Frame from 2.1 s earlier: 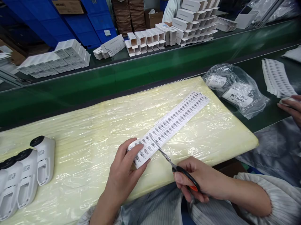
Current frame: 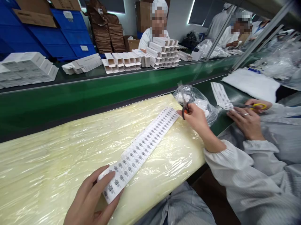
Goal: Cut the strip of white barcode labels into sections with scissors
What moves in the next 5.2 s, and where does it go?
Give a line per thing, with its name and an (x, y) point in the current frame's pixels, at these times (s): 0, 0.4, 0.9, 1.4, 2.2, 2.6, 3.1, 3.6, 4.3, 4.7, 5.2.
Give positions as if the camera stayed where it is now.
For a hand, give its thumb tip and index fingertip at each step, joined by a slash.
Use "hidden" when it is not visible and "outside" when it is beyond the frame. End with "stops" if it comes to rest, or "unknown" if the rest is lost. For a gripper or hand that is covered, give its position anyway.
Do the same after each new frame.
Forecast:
scissors with black and orange handles: (184, 105) (165, 205) (153, 191) (152, 190) (152, 166) (181, 120) (182, 107) (180, 193) (162, 207) (152, 192) (151, 191)
rolled strip of white barcode labels: (112, 184) (113, 182) (113, 182) (113, 181) (129, 201) (114, 186) (117, 179) (119, 178) stops
left hand: (115, 188)/(117, 173) (116, 186)/(114, 174) (114, 187)/(114, 173) (115, 187)/(114, 174) (123, 209)/(129, 195) (110, 198)/(109, 183) (119, 188)/(121, 170) (120, 183)/(123, 169) (120, 180)/(121, 168) (121, 182)/(122, 169) (120, 182)/(122, 170)
right hand: (177, 112)/(185, 113) (167, 218)/outside (149, 199)/(158, 219) (145, 207)/(159, 212) (139, 207)/(146, 186) (168, 138)/(176, 132) (173, 114)/(180, 113) (190, 208)/(189, 219) (161, 212)/outside (150, 198)/(160, 222) (147, 206)/(161, 218)

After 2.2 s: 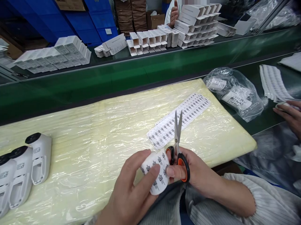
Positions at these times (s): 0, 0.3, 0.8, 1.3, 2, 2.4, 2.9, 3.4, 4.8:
scissors with black and orange handles: (177, 147) (214, 106) (212, 93) (206, 176) (184, 183) (175, 168) (174, 168) (170, 161) (207, 108)
rolled strip of white barcode labels: (156, 170) (142, 156) (142, 152) (144, 151) (143, 150) (144, 150) (144, 150) (146, 150) (160, 132)
left hand: (149, 175)/(156, 166) (137, 164)/(137, 152) (144, 159)/(145, 145) (144, 155)/(147, 145) (145, 153)/(146, 143) (146, 154)/(148, 144) stops
right hand: (167, 176)/(169, 163) (196, 123)/(203, 119) (199, 100)/(207, 100) (222, 191)/(212, 200) (186, 186)/(190, 211) (176, 172)/(180, 194) (172, 178)/(182, 191) (167, 172)/(178, 186) (195, 117)/(197, 115)

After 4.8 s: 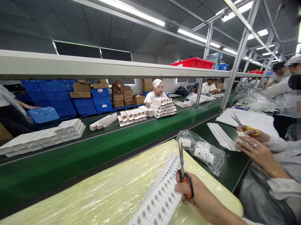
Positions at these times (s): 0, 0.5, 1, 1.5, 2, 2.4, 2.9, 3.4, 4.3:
scissors with black and orange handles: (182, 172) (188, 152) (193, 154) outside outside outside outside outside outside
rolled strip of white barcode labels: (148, 216) outside outside outside outside outside outside outside outside
right hand: (174, 185)/(179, 181) (183, 158)/(188, 158) (187, 159)/(191, 166) outside outside outside outside outside outside

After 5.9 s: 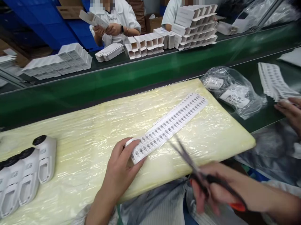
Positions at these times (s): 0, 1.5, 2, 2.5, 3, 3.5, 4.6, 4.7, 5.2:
scissors with black and orange handles: (198, 173) (168, 165) (169, 165) (169, 165) (168, 164) (166, 158) (217, 87) (212, 87) (184, 184)
right hand: (213, 177)/(203, 195) (165, 178)/(174, 189) (164, 178)/(175, 188) (165, 178)/(175, 187) (161, 178)/(175, 184) (160, 167)/(173, 177) (200, 94)/(210, 95) (199, 93)/(209, 94) (192, 194)/(192, 210)

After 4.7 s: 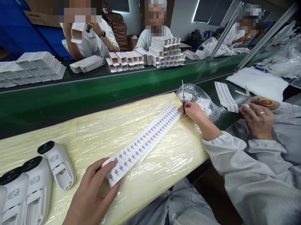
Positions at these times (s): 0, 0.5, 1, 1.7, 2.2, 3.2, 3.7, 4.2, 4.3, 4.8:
scissors with black and orange handles: (183, 102) (164, 204) (148, 188) (148, 187) (144, 177) (189, 104) (181, 104) (167, 173) (161, 203) (150, 191)
rolled strip of white barcode labels: (114, 171) (116, 171) (119, 171) (118, 171) (119, 173) (109, 181) (115, 174) stops
left hand: (114, 178)/(115, 163) (117, 177)/(116, 164) (119, 178)/(119, 164) (118, 178)/(120, 165) (120, 182)/(122, 167) (107, 188)/(111, 169) (117, 181)/(119, 164) stops
right hand: (174, 107)/(182, 108) (169, 215)/outside (145, 195)/(153, 216) (139, 202)/(154, 207) (136, 191)/(148, 196) (176, 114)/(182, 113) (177, 103)/(177, 103) unknown

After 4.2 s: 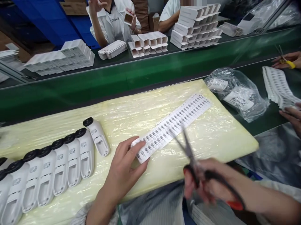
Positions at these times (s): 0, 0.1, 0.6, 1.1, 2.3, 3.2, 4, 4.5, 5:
scissors with black and orange handles: (192, 160) (184, 185) (174, 171) (173, 171) (171, 166) (170, 167) (167, 160) (180, 145) (231, 97)
rolled strip of white barcode labels: (142, 149) (142, 149) (141, 149) (143, 148) (140, 149) (142, 150) (145, 149) (157, 163) (136, 155)
left hand: (142, 155)/(145, 143) (142, 155)/(145, 143) (142, 155)/(143, 142) (143, 155)/(145, 143) (140, 156)/(143, 144) (140, 156)/(144, 145) (142, 156)/(146, 145) (151, 172)/(161, 161) (133, 159)/(133, 146)

